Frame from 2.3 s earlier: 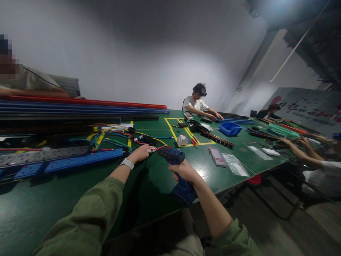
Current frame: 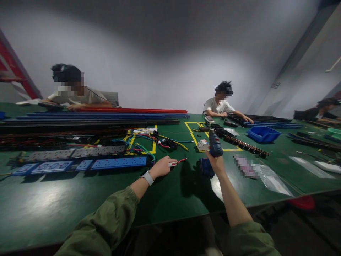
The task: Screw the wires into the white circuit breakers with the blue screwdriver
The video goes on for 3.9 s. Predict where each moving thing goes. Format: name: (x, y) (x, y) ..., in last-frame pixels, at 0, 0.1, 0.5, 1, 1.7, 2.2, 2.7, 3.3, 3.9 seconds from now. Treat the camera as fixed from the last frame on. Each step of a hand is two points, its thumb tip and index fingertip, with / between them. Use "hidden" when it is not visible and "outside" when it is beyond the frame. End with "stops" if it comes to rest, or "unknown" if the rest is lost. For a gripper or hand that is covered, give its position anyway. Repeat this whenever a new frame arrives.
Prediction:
white circuit breaker with red wire: hidden (172, 165) (171, 174) (168, 174) (168, 176) (178, 187) (183, 191) (140, 182) (101, 180)
blue power strip: (83, 166) (83, 166) (83, 166) (83, 166) (80, 173) (89, 180) (88, 190) (23, 190) outside
right hand: (207, 151)/(210, 147) (209, 156)/(218, 150) (171, 182)/(171, 159) (166, 178)/(163, 164) (166, 180)/(164, 175) (174, 190)/(173, 184) (180, 194)/(181, 190) (139, 188)/(142, 177) (105, 188)/(107, 175)

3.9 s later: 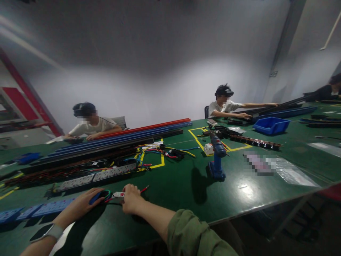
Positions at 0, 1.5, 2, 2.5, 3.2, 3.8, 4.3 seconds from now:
white circuit breaker with red wire: (118, 197) hidden (111, 197) stops
blue power strip: (32, 213) (44, 208) (44, 208) (44, 208) hidden hidden hidden
black power strip: (97, 177) (115, 173) (125, 180) (125, 181) (128, 179) stops
left hand: (106, 195)/(109, 191) (144, 167)/(147, 158) (154, 175)/(157, 167) (156, 177)/(158, 167) (181, 169)/(182, 169) stops
right hand: (123, 205)/(123, 192) (109, 209)/(109, 190) unknown

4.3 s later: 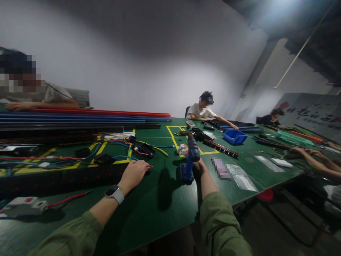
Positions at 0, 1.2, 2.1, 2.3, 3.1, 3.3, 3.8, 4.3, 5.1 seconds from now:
blue cordless screwdriver: (190, 159) (190, 159) (190, 159) (190, 159) (190, 159) (190, 159) (190, 159) (190, 158) (175, 191)
black power strip: (64, 178) (51, 183) (51, 183) (52, 183) (56, 185) (60, 183) (57, 184) (56, 182) (49, 185)
white circuit breaker: hidden hidden (159, 165) (158, 165) (156, 165) (156, 165) (158, 165) (156, 163) (151, 160)
left hand: (149, 167)/(150, 169) (147, 166)/(148, 166) (147, 167)/(149, 169) (147, 167)/(148, 169) (153, 171)/(154, 163) (153, 168)/(155, 165) (153, 166)/(153, 166) (152, 165)/(152, 164) (151, 163)/(151, 161)

